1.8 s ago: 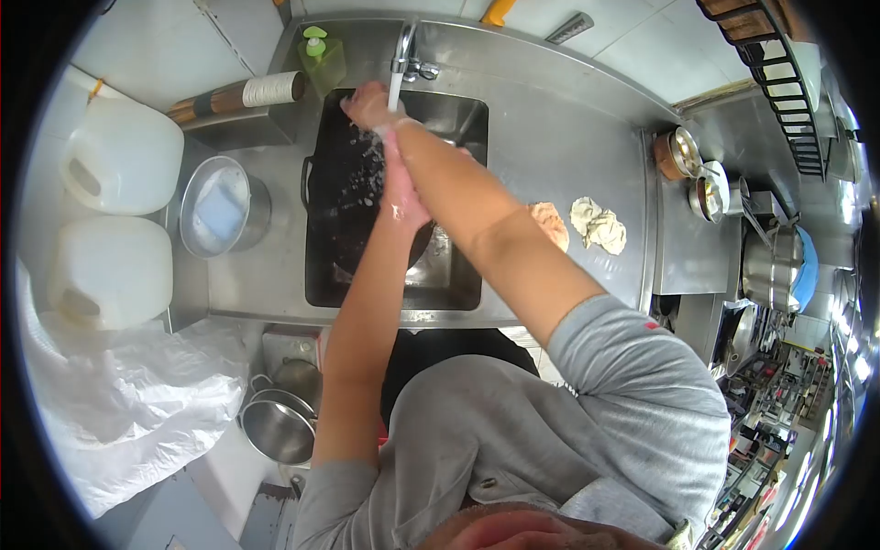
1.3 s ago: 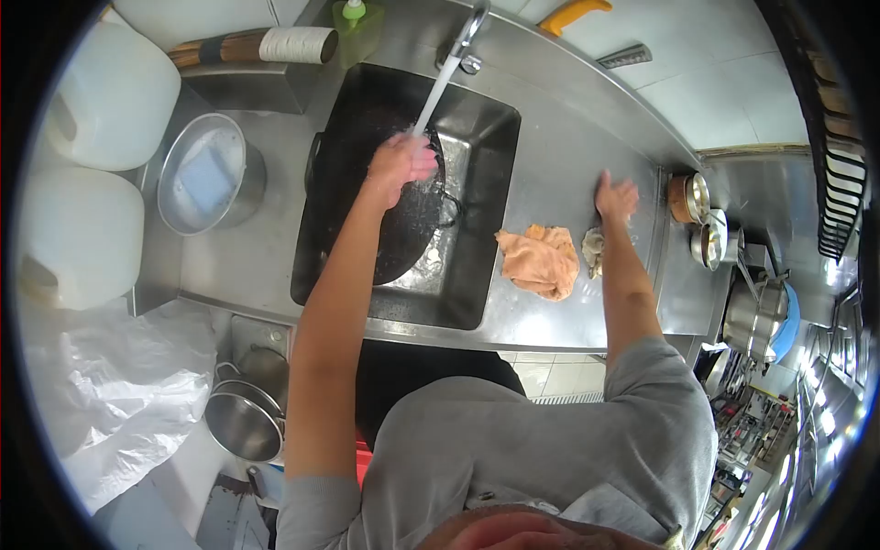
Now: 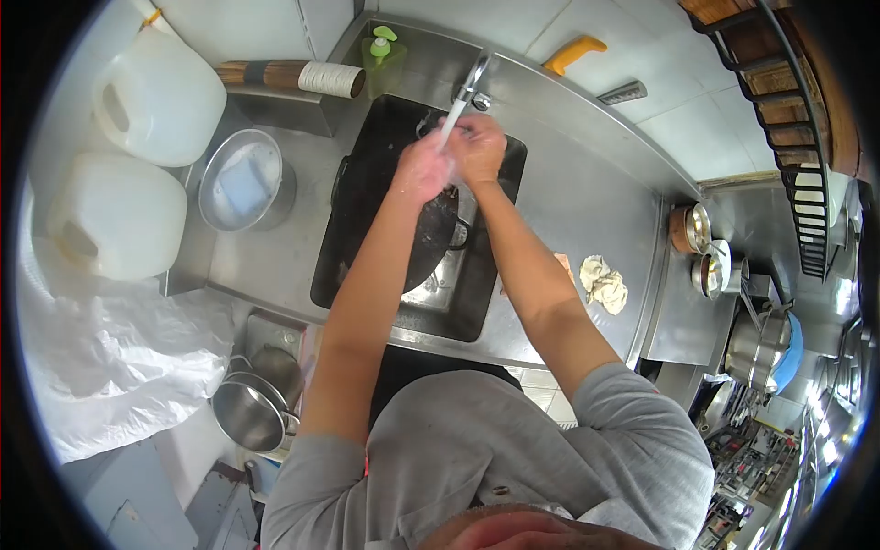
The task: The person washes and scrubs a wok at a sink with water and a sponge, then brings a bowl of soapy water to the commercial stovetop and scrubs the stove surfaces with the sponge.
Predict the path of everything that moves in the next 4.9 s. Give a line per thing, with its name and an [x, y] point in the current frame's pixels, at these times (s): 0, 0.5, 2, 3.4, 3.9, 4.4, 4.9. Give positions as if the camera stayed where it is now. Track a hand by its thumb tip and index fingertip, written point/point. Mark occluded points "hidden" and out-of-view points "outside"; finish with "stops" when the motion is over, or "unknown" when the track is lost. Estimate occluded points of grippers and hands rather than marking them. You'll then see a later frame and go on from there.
left hand: [442, 124]/[464, 126] [441, 141]/[427, 136] [378, 149]/[382, 137] [373, 149]/[373, 148] [393, 146]/[391, 141] [387, 149]/[381, 143] [391, 154]/[379, 142]
right hand: [461, 122]/[464, 129] [409, 182]/[399, 201] [430, 118]/[409, 122] [466, 106]/[431, 103] [424, 120]/[402, 126] [440, 112]/[420, 121] [419, 115]/[416, 128]

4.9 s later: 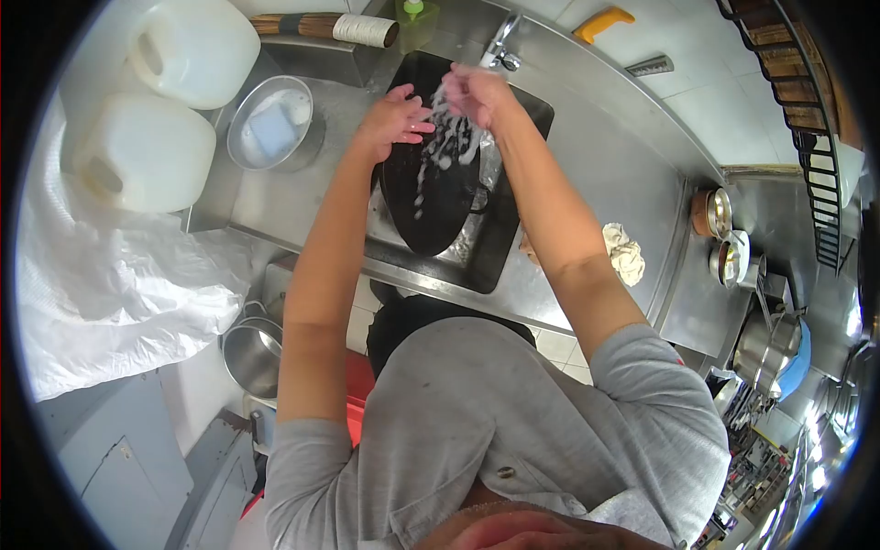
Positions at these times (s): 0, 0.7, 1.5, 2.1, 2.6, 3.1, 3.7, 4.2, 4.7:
black two-handled wok: [430, 172] [427, 177] [392, 142] [323, 194] [382, 246] [559, 397] [676, 293] [687, 279] [693, 264]
chrome faucet handle: [510, 62] [510, 62] [522, 62] [547, 79] hidden hidden hidden hidden hidden
orange cloth: [527, 246] [527, 246] [527, 246] [527, 246] [527, 246] [586, 284] [654, 289] [713, 307] [698, 319]
left hand: [420, 99]/[409, 91] [406, 108]/[406, 97] [329, 66]/[362, 31] [183, 98]/[256, 37] unknown
right hand: [449, 67]/[445, 78] [460, 79]/[450, 84] [516, 63]/[522, 60] [473, 129]/[462, 136] [429, 257]/[428, 257] [564, 272]/[580, 255] [643, 278]/[651, 267] [701, 303]/[709, 301] [689, 327]/[701, 321]

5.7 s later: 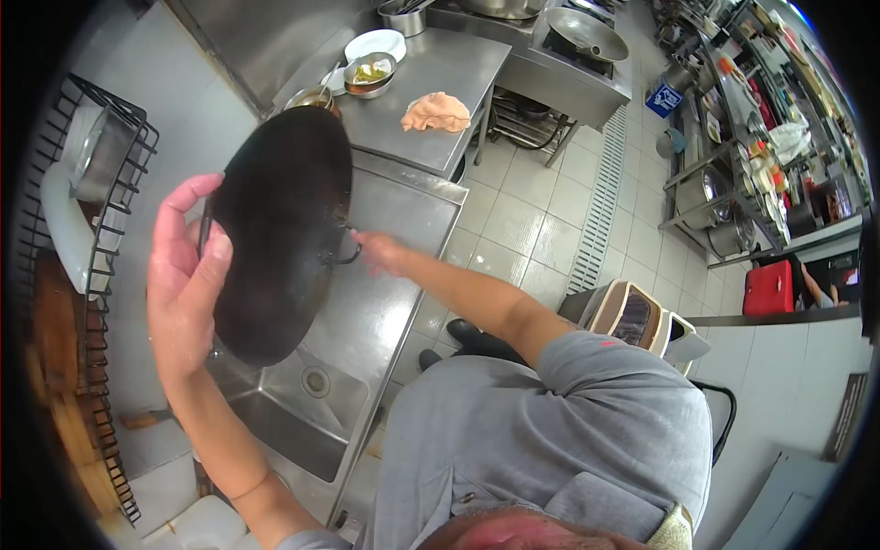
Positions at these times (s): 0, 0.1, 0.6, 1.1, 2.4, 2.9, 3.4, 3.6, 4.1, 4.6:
black two-handled wok: [279, 234] [296, 230] [288, 270] [288, 280] hidden hidden hidden outside hidden hidden
left hand: [228, 234]/[215, 178] [255, 283]/[234, 193] [188, 289]/[184, 280] [214, 288]/[202, 281] unknown
right hand: [356, 230]/[365, 236] [354, 232]/[365, 234] [369, 214]/[386, 205] [464, 236]/[458, 234] unknown

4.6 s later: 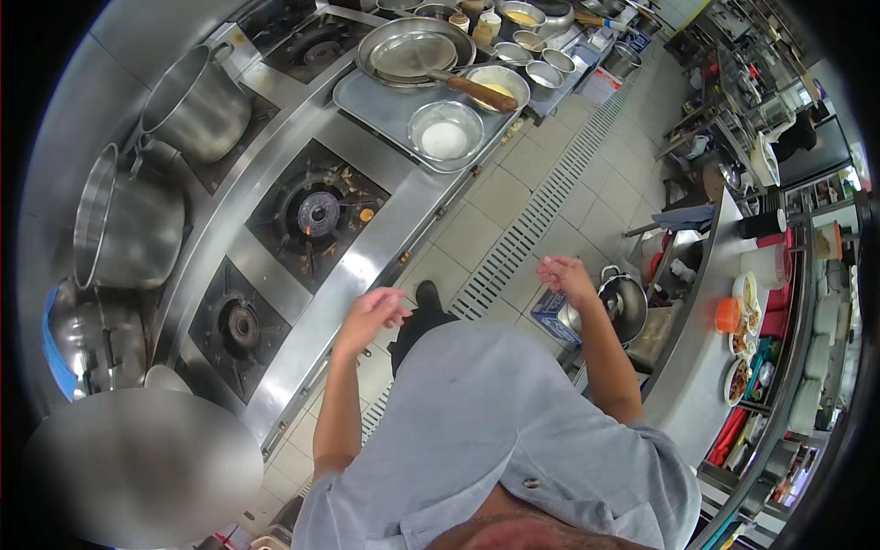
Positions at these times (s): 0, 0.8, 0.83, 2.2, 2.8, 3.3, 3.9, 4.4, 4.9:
metal tray loaded with bowls and a strainer: [429, 103] [429, 103] [429, 103] [444, 135] [450, 151] [476, 171] [634, 320] [656, 413] [666, 412]
left hand: [396, 297]/[404, 295] [460, 186]/[465, 196] [461, 184]/[466, 194] [438, 211]/[442, 215] [423, 228]/[425, 227] [367, 238]/[381, 241] [547, 297]/[549, 297] [623, 363]/[617, 366] [642, 357]/[639, 361]
right hand: [547, 260]/[543, 264] [528, 121]/[525, 124] [527, 118]/[525, 121] [522, 135]/[514, 134] [528, 178]/[524, 168] [548, 243]/[551, 225] [628, 400]/[634, 390] [603, 462]/[612, 460] [612, 455]/[605, 453]

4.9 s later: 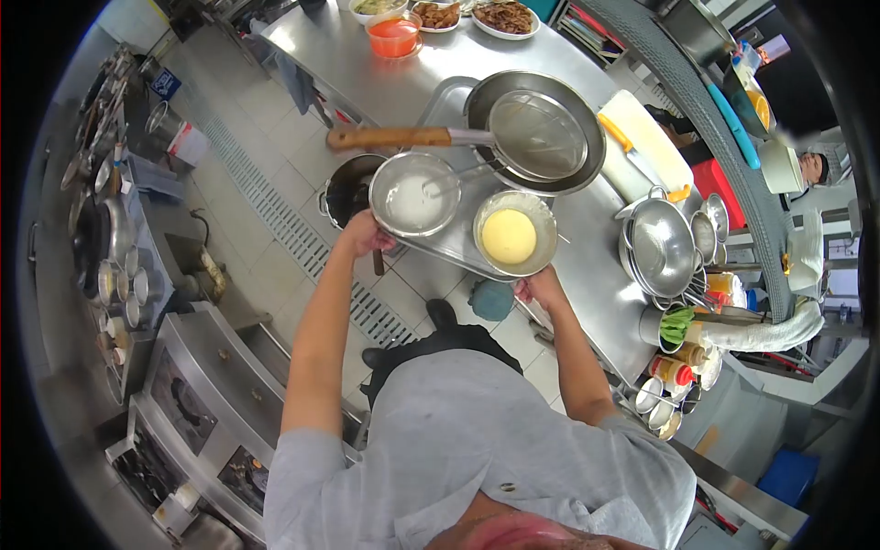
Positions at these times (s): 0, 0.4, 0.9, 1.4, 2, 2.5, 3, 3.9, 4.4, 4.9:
metal tray loaded with bowls and a strainer: [478, 179] [492, 141] stops
left hand: [388, 215]/[396, 217] [397, 221]/[405, 220] [264, 388]/[258, 375] [300, 499]/[296, 498] outside outside outside outside outside outside
right hand: [523, 267]/[516, 275] [525, 237]/[522, 243] [364, 307]/[372, 310] [284, 411]/[281, 413] outside/[471, 547] outside outside outside outside outside

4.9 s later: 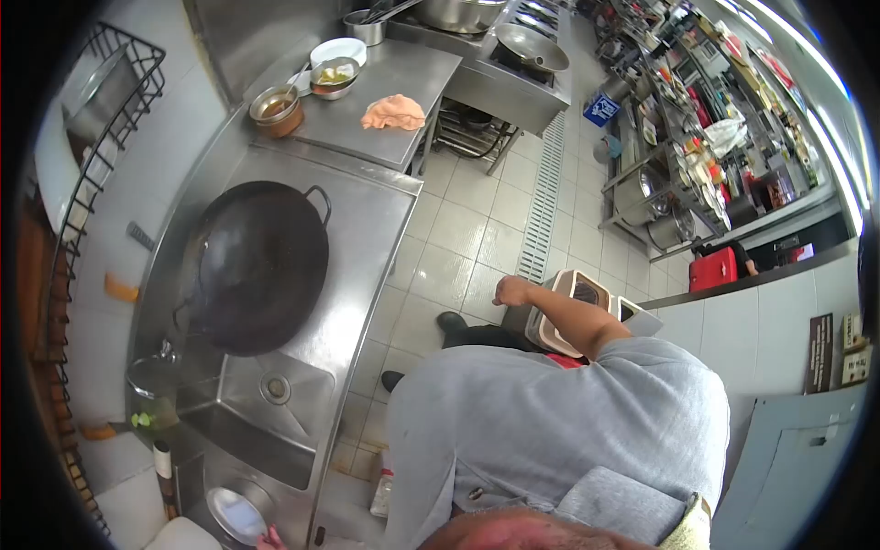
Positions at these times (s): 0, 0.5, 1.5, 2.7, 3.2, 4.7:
metal bowl of suds with blue sponge: [238, 513] [272, 463] [606, 118] [578, 55] [572, 46] [564, 15]
left hand: [255, 530]/[259, 527] [281, 488]/[276, 484] [595, 98]/[594, 100] [581, 43]/[579, 44] [581, 37]/[576, 36] [571, 10]/[570, 10]
right hand: [497, 301]/[501, 299] [529, 296]/[534, 294] [631, 124]/[621, 127] [590, 50]/[586, 55] [558, 52]/[553, 53] [595, 32]/[595, 35]

